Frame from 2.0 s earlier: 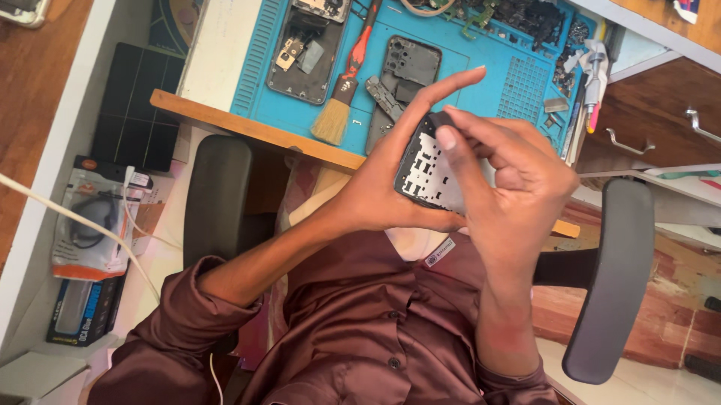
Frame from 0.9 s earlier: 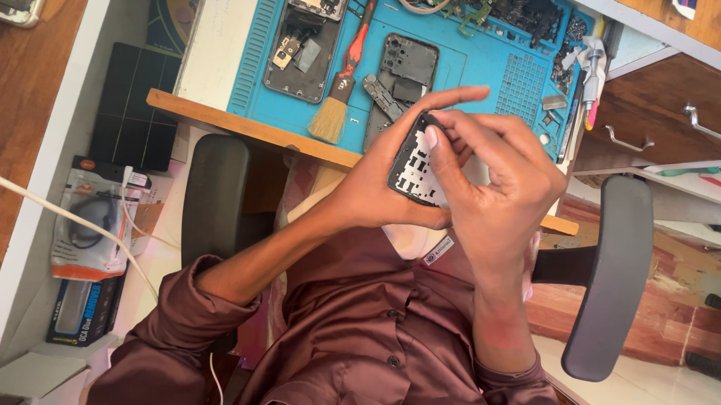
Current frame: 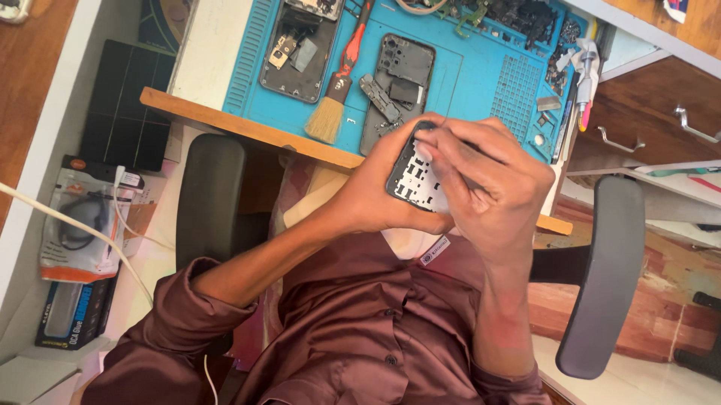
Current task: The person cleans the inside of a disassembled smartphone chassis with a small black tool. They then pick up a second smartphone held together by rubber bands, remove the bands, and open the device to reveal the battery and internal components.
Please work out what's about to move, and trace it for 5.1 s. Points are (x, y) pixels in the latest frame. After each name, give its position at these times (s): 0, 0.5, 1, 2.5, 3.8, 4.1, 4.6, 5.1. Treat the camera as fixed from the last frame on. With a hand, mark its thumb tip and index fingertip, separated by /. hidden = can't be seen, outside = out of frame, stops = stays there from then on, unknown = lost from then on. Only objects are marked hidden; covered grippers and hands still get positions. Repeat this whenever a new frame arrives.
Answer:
smartphone chassis with silver inner plate: (434, 182) (448, 182) (437, 182) (443, 188) (471, 222) (475, 230) (467, 191) (441, 179)
small black scraping tool: (420, 136) (439, 129) (426, 132) (429, 150) hidden hidden hidden (451, 131)
left hand: (448, 226)/(451, 132) (465, 235)/(473, 120) (448, 226)/(454, 150) (454, 233)/(465, 151) (442, 274)/(483, 177) (432, 276)/(483, 178) (460, 246)/(483, 148) (460, 220)/(469, 114)
right hand: (428, 148)/(434, 130) (445, 141)/(457, 120) (431, 141)/(439, 121) (432, 160)/(440, 140) outside outside/(710, 244) (642, 159)/(633, 151) (449, 147)/(468, 124)

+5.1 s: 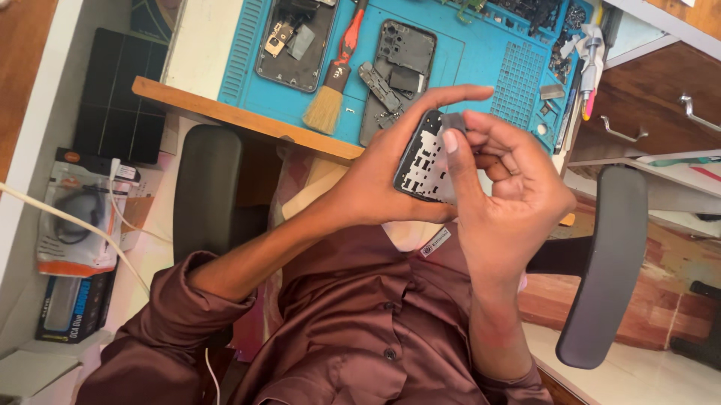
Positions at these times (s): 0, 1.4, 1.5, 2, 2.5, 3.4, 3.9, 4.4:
smartphone chassis with silver inner plate: (442, 171) (455, 169) (455, 169) (467, 176) (467, 181) (512, 114) (491, 116) (487, 111)
small black scraping tool: (453, 121) (472, 137) (483, 133) (520, 163) (544, 182) (567, 151) (530, 162) (532, 162)
large black touchscreen device bound with rubber bands: (121, 97) (121, 97) (121, 97) (121, 97) (121, 97) (121, 100) (109, 86) (61, 123)
left hand: (461, 213)/(471, 103) (463, 223)/(466, 130) (464, 224)/(467, 128) (467, 232)/(480, 135) (395, 219)/(401, 85) (142, 163)/(109, 103) (110, 154)/(94, 103) (81, 147)/(49, 115)
right hand: (451, 138)/(470, 114) (471, 140)/(483, 117) (487, 141)/(492, 119) (705, 169)/(711, 169) (529, 183)/(521, 175) (552, 132)/(543, 146) (502, 148)/(508, 156) (492, 150)/(531, 156)

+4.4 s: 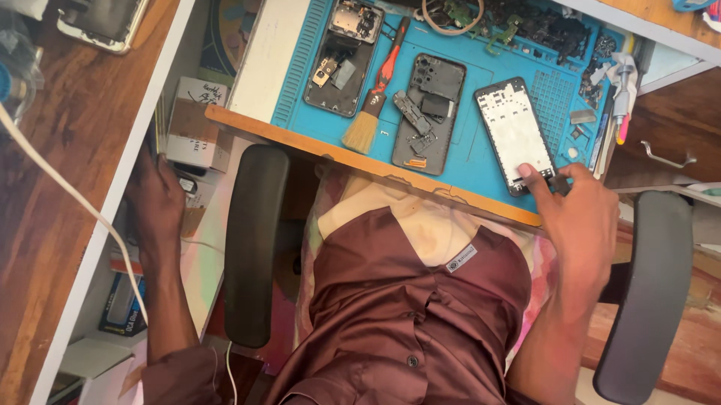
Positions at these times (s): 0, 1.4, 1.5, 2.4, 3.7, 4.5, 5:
smartphone chassis with silver inner plate: (515, 135) hidden hidden (529, 131) stops
large black touchscreen device bound with rubber bands: (151, 141) (475, 138) (484, 135) (494, 181) (479, 169) (473, 168) (470, 170)
left hand: (164, 160)/(144, 134) (351, 204)/(372, 187) (381, 208)/(406, 185) (494, 327)/(468, 102) (453, 313)/(452, 110) (450, 293)/(450, 118) (447, 291)/(447, 121)
right hand: (520, 171)/(560, 178) (405, 237)/(426, 167) (442, 209)/(449, 163) (470, 259)/(499, 198) (498, 222)/(515, 176) (499, 214)/(514, 185) (494, 212)/(510, 180)

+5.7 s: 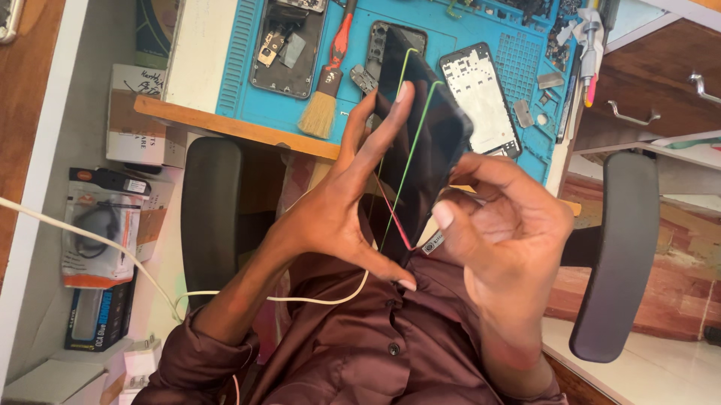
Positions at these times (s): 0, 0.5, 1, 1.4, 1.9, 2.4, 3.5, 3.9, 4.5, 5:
large black touchscreen device bound with rubber bands: (415, 146) (386, 177) (385, 173) (411, 166) (414, 165) (410, 165) (408, 163) (416, 160) (418, 165) (418, 166)
left hand: (410, 290)/(400, 105) (380, 325)/(385, 115) (379, 323)/(376, 111) (399, 306)/(394, 107) (401, 298)/(399, 112) (401, 297)/(395, 109) (397, 303)/(390, 109) (396, 304)/(401, 125) (400, 303)/(401, 133) (398, 303)/(402, 137)
right hand: (439, 208)/(457, 163) (386, 225)/(405, 120) (382, 230)/(409, 128) (427, 217)/(428, 152) (436, 210)/(435, 146) (424, 205)/(428, 147) (434, 198)/(444, 163) (454, 205)/(459, 197) (453, 210)/(463, 210) (458, 226)/(471, 219)

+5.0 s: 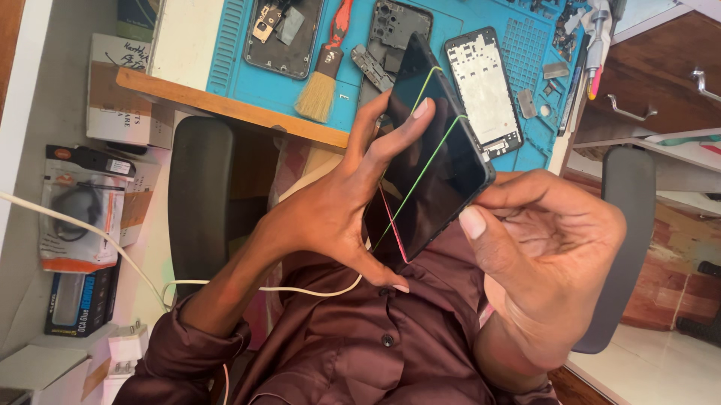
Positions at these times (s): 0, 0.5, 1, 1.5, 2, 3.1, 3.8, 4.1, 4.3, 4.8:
right hand: (469, 219)/(483, 211) (466, 213)/(482, 208) (468, 215)/(482, 211) (461, 206)/(476, 205) (462, 202)/(476, 200) (469, 193)/(481, 188) (472, 190)/(481, 187) (472, 187)/(482, 186) stops

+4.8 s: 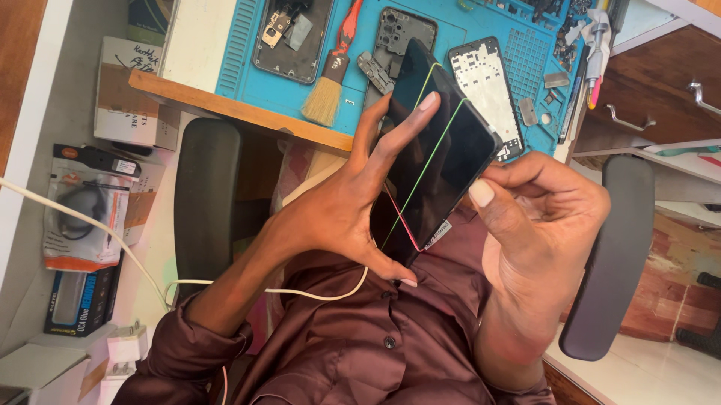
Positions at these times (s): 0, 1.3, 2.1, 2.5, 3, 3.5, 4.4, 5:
right hand: (479, 189)/(490, 185) (489, 187)/(492, 188) (489, 186)/(493, 186) (489, 186)/(492, 187) (486, 190)/(496, 184) (489, 186)/(498, 184) (493, 182)/(499, 186) (486, 185)/(491, 183)

